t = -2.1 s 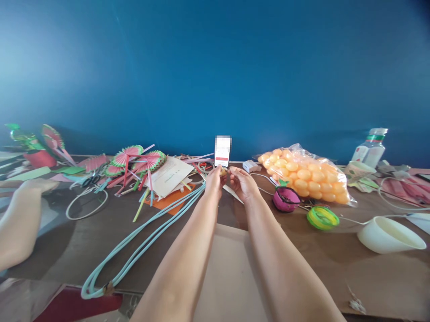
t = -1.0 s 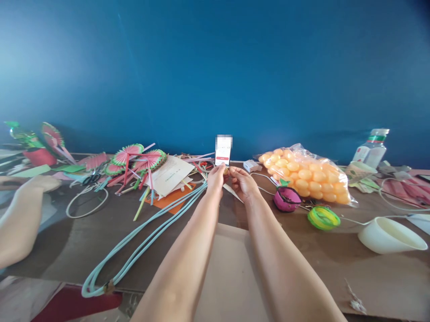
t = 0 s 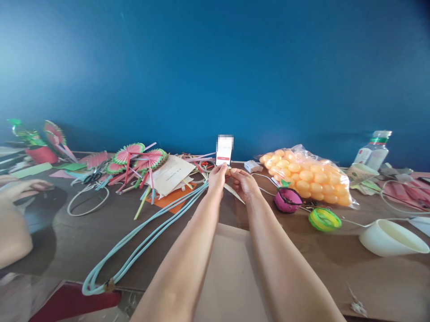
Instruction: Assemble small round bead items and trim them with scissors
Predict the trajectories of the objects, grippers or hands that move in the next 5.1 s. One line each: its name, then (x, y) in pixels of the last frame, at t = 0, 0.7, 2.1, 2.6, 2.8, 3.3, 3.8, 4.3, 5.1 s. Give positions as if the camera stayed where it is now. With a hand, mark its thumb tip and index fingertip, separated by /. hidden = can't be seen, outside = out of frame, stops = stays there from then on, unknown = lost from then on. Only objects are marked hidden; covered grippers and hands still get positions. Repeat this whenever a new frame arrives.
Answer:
small orange bead item: (227, 171) (227, 171) (227, 172) (228, 171) (227, 171) (217, 170) (211, 171) stops
wooden-handled hammer: (241, 199) (241, 199) (241, 199) (241, 199) (241, 199) (240, 195) (245, 178) (239, 181) (239, 180)
left hand: (226, 163)/(228, 166) (227, 163)/(228, 167) (227, 164)/(228, 168) (227, 163)/(229, 168) (225, 161)/(227, 166) (212, 164)/(214, 166) (207, 165)/(209, 167) stops
right hand: (229, 170)/(233, 171) (229, 172)/(233, 172) (227, 169)/(233, 170) (227, 169)/(234, 173) (236, 165)/(236, 172) (233, 193)/(233, 190) (236, 173)/(235, 167) (232, 177)/(230, 172) (232, 177)/(230, 172)

